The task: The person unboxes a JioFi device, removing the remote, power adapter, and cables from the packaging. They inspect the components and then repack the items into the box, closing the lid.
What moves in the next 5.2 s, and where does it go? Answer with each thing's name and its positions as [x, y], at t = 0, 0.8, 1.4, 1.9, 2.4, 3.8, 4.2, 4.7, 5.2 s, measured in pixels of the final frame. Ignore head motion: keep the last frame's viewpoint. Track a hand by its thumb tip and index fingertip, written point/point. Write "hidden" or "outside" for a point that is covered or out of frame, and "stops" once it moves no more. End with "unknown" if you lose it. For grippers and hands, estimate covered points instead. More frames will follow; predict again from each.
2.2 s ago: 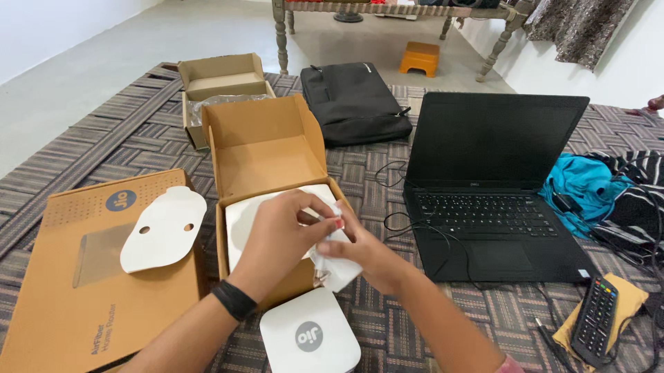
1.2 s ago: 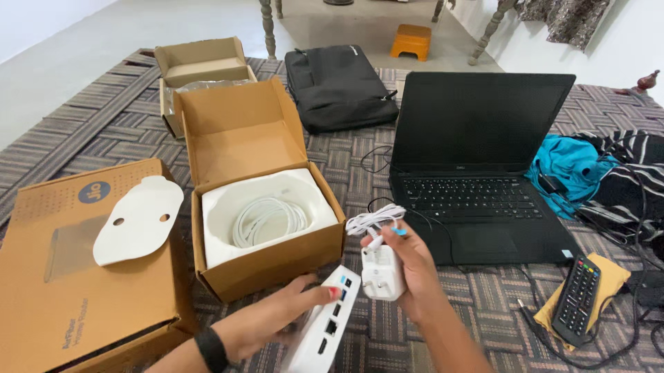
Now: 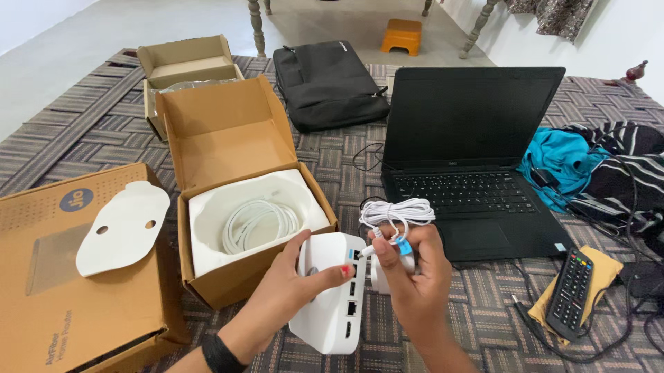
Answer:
white Jio set-top box: [328, 292] [312, 306] [295, 341] [274, 338] stops
white power adapter with cord: [390, 264] [377, 265] [372, 306] stops
coiled white HDMI cable: [259, 226] [259, 226] [259, 226] [261, 212] [244, 162] [322, 257] [317, 265] [352, 258] [342, 263]
coiled white Ethernet cable: hidden hidden hidden hidden [252, 154] [311, 214] [325, 256] [356, 244] [396, 217]
left hand: [348, 264]/[307, 239] [333, 281]/[297, 252] [309, 343]/[283, 303] [299, 221]/[281, 229] [241, 164]/[261, 160] [300, 262]/[287, 203] [284, 238]/[281, 215] [323, 257]/[317, 210] [316, 240]/[308, 233]
right hand: [380, 245]/[392, 251] [348, 279]/[369, 258] [348, 286]/[368, 281] [298, 218]/[302, 197] [292, 208]/[314, 184] [326, 236]/[342, 219] [350, 225]/[352, 221] [395, 234]/[382, 236] [437, 205]/[441, 207]

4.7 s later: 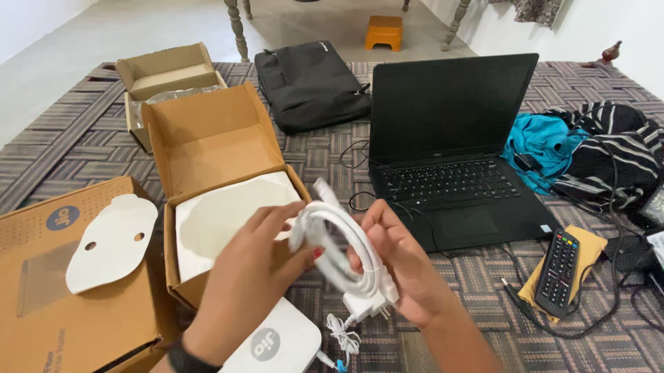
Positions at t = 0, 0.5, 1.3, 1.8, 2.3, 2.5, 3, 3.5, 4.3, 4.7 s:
coiled white HDMI cable: [337, 252] [331, 258] [333, 289] stops
coiled white Ethernet cable: [342, 238] [381, 210] [356, 252] [346, 264] [428, 301] [421, 297] [427, 294] [431, 299] [345, 282] [341, 278]
left hand: [311, 253]/[302, 208] [304, 237]/[296, 231] [339, 242]/[352, 226] [332, 240]/[337, 231] [369, 239]/[384, 210] [366, 233]/[380, 225] [367, 237]/[364, 184] [358, 234]/[362, 204] [360, 253]/[339, 243] [337, 244]/[326, 233]
right hand: [378, 225]/[368, 229] [419, 195]/[424, 197] [364, 232]/[365, 231] [356, 240]/[361, 246] [370, 233]/[376, 255] [369, 234]/[376, 256] [373, 233]/[378, 258] [370, 236]/[373, 261] [362, 250]/[358, 254] [347, 241]/[356, 251]

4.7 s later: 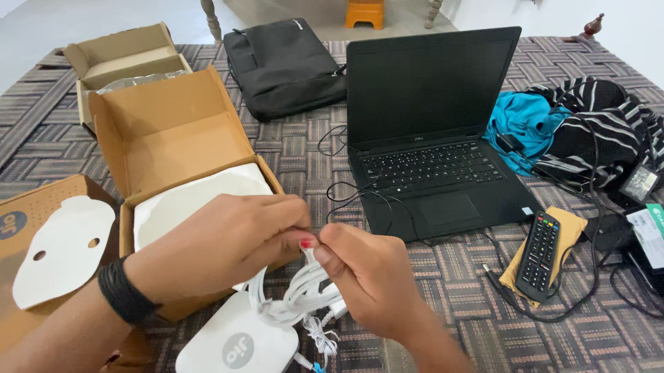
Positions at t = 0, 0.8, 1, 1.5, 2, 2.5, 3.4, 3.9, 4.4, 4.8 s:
coiled white HDMI cable: [275, 297] [275, 297] [275, 297] [275, 297] [275, 297] [275, 297] [306, 259] [306, 254] [344, 242] [343, 245]
coiled white Ethernet cable: [309, 287] [347, 218] [334, 221] [324, 276] [321, 282] [361, 244] [340, 239] stops
small translucent connector cap: hidden hidden hidden hidden hidden hidden [275, 253] [285, 232] [296, 279] [304, 315]
left hand: [303, 249]/[291, 237] [285, 195]/[299, 191] [294, 178]/[309, 180] [335, 224]/[348, 207] [317, 208]/[326, 209] [297, 243]/[309, 231] [288, 273]/[294, 238] [280, 234]/[277, 259] [284, 258]/[280, 264] [258, 334]/[208, 332]
right hand: [315, 244]/[327, 254] [357, 189]/[376, 178] [310, 249]/[338, 213] [339, 225]/[342, 234] [333, 223]/[337, 233] [382, 189]/[383, 209] [301, 267]/[306, 249] [298, 253]/[314, 239] [346, 217]/[359, 215] [340, 218]/[355, 218]

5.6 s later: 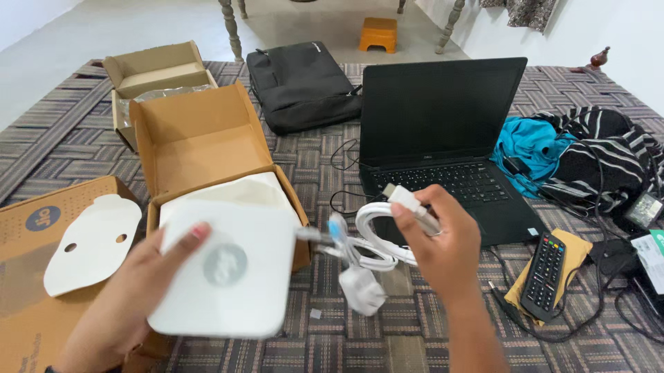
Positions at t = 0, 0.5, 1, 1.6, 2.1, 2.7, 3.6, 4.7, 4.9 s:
white Jio set-top box: [224, 267] [234, 243] [235, 242] [233, 245] [221, 245] [238, 198] [231, 210] [231, 318] [279, 350]
white power adapter with cord: [361, 289] [328, 240] [315, 242] [318, 237] [318, 232] [323, 220] [320, 233] [253, 234] hidden
coiled white HDMI cable: [394, 228] [337, 279] [317, 278] [304, 279] [290, 279] [286, 267] [281, 284] [411, 217] [395, 220]
left hand: [203, 227]/[211, 235] [195, 214]/[226, 212] [194, 217]/[222, 216] [193, 217]/[215, 213] [179, 215]/[211, 217] [167, 204]/[205, 192] [248, 239]/[229, 210] [191, 305]/[198, 263] [249, 362]/[274, 326]
right hand: [395, 206]/[408, 209] [323, 280]/[341, 268] [302, 283]/[322, 277] [293, 293]/[314, 280] [281, 293]/[302, 282] [285, 267]/[304, 262] [274, 274]/[291, 252] [432, 184]/[446, 198] [414, 189]/[427, 201]

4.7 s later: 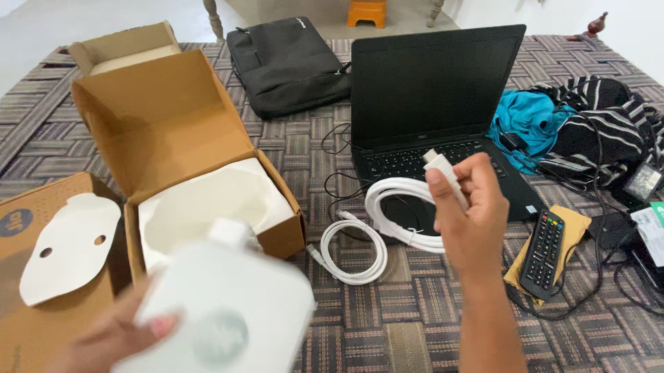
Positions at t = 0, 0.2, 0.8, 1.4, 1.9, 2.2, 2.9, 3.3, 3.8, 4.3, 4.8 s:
white Jio set-top box: [220, 321] [272, 352] [303, 352] [273, 343] stops
coiled white HDMI cable: [410, 210] [393, 215] [371, 224] [391, 190] [345, 212] [325, 228] [329, 243] [328, 239] [326, 235] [346, 201] [339, 205]
small translucent connector cap: hidden [311, 305] [316, 281] [323, 253] [292, 222] [286, 219] [302, 228] [307, 222] [314, 218] [329, 173] [317, 197]
left hand: [177, 307]/[184, 262] [244, 362]/[269, 322] [313, 316]/[311, 295] [321, 260]/[321, 243] [289, 229]/[297, 215] [281, 228]/[286, 208] [292, 237]/[297, 221] [296, 237]/[297, 215] [260, 238]/[251, 209] [237, 273]/[226, 251] [260, 253]/[240, 209]
right hand: [432, 169]/[447, 184] [411, 175]/[425, 188] [401, 176]/[408, 190] [397, 181]/[411, 188] [346, 228]/[356, 225] [320, 243]/[334, 241] [323, 251]/[336, 250] [318, 243]/[321, 237] [334, 225]/[343, 228] [350, 209]/[361, 203] [339, 217]/[350, 220]

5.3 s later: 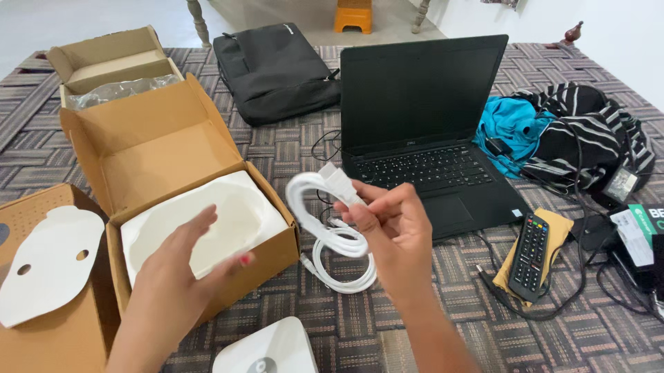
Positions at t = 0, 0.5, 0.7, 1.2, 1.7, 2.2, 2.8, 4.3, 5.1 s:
coiled white HDMI cable: [327, 211] [213, 218] [182, 208] [192, 222] [206, 246] [208, 245] [193, 256] stops
coiled white Ethernet cable: [342, 262] [342, 262] [342, 262] [342, 262] [342, 262] [342, 262] [339, 252] [202, 230] [233, 239]
left hand: [246, 258]/[214, 211] [165, 227]/[161, 199] [121, 219]/[104, 196] [190, 243]/[139, 229] [201, 247]/[173, 252] [209, 257]/[198, 267] [281, 261]/[280, 233] [184, 249]/[192, 234] [148, 248]/[157, 219]
right hand: [355, 206]/[367, 206] [252, 210]/[276, 194] [224, 195]/[250, 183] [228, 215]/[236, 188] [246, 239]/[232, 220] [221, 238]/[224, 225] [314, 281]/[321, 255] [223, 270]/[210, 259] [245, 209]/[222, 193]

